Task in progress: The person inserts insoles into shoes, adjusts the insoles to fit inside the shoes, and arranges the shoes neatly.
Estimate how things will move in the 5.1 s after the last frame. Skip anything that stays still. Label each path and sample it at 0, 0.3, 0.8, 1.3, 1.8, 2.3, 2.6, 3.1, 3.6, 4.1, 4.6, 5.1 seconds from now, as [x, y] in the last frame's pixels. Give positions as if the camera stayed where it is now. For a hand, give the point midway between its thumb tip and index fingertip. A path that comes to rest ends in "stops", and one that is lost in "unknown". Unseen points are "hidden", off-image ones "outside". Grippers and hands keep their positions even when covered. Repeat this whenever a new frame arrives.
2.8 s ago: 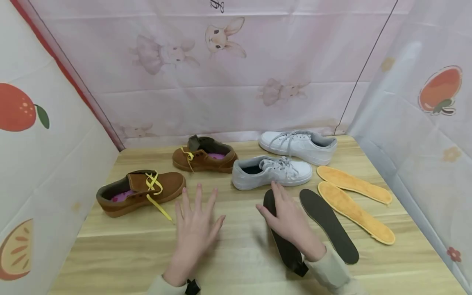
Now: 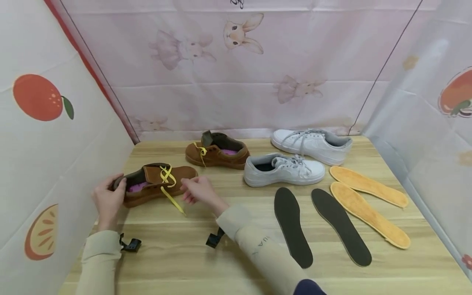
brown shoe with yellow laces: [156, 184] [156, 184] [155, 185] [158, 186] [157, 185] [159, 184] [168, 182] [201, 188] [234, 216] [246, 230] [249, 227] [250, 226]
left hand: [121, 175] [122, 176] [123, 176] [123, 177] [122, 177] [122, 180] [130, 184] [164, 209] [213, 236] [232, 241] [237, 232] [237, 230]
right hand: [178, 185] [162, 188] [158, 197] [160, 200] [161, 196] [164, 189] [176, 182] [215, 183] [254, 203] [262, 209] [257, 203] [260, 204]

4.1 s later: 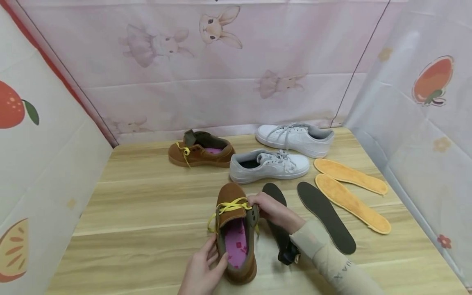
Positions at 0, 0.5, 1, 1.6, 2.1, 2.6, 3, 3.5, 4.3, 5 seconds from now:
black insole: [279, 231] [279, 231] [279, 231] [279, 231] [279, 231] [281, 218] [280, 218] [280, 218] [279, 219] [284, 211]
left hand: [220, 242] [224, 233] [225, 231] [224, 232] [228, 195] [261, 184] [272, 185] [274, 198] [273, 198] [274, 192]
right hand: [249, 207] [244, 201] [247, 202] [262, 199] [281, 200] [282, 218] [275, 229] [276, 231] [277, 225] [284, 216]

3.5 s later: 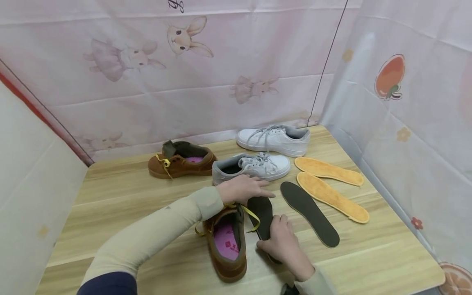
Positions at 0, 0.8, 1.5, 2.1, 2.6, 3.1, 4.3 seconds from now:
black insole: [263, 220] [262, 221] [265, 213] [257, 209] [252, 205] [255, 192] [245, 202]
left hand: [258, 200] [257, 200] [256, 194] [253, 195] [249, 192] [239, 177] [211, 218]
right hand: [262, 233] [263, 227] [267, 217] [254, 204] [250, 202] [253, 195] [243, 203]

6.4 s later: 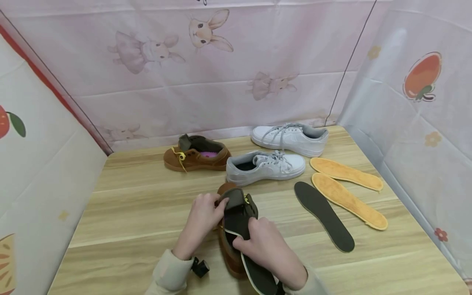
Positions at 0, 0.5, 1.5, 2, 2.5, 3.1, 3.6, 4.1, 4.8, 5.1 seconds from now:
black insole: [243, 234] [240, 249] [234, 231] [233, 228] [232, 222] [232, 225] [232, 224] [232, 224] [235, 220] [235, 221]
right hand: [241, 236] [233, 227] [227, 234] [230, 243] [228, 233] [230, 240] [231, 242] [230, 240] [232, 241] [235, 245]

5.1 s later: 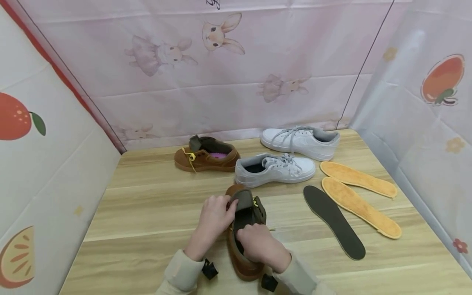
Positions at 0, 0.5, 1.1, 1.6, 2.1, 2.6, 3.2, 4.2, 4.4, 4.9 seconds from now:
brown shoe with yellow laces: [244, 219] [244, 218] [240, 227] [245, 231] [244, 231] [245, 230] [243, 230] [198, 211] [193, 211] [191, 212]
black insole: [243, 223] [243, 223] [242, 239] [248, 237] [247, 236] [248, 235] [245, 235] [197, 219] [191, 217] [189, 219]
left hand: [230, 205] [230, 206] [229, 209] [228, 215] [228, 221] [229, 219] [226, 222] [179, 207] [174, 205] [171, 204]
right hand: [242, 246] [240, 243] [238, 231] [254, 212] [256, 219] [257, 217] [255, 222] [211, 206] [204, 204] [201, 205]

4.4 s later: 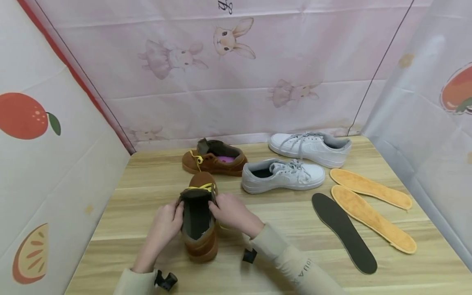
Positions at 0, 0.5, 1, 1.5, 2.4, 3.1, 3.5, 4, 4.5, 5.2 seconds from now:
brown shoe with yellow laces: [199, 215] [197, 215] [196, 216] [195, 217] [191, 218] stops
left hand: [180, 207] [178, 207] [178, 208] [179, 209] [175, 199] [197, 168] [207, 163] [212, 165] [212, 162] [207, 161]
right hand: [210, 208] [207, 208] [206, 210] [205, 210] [200, 206] [221, 172] [230, 156] [240, 157] [239, 156] [232, 154]

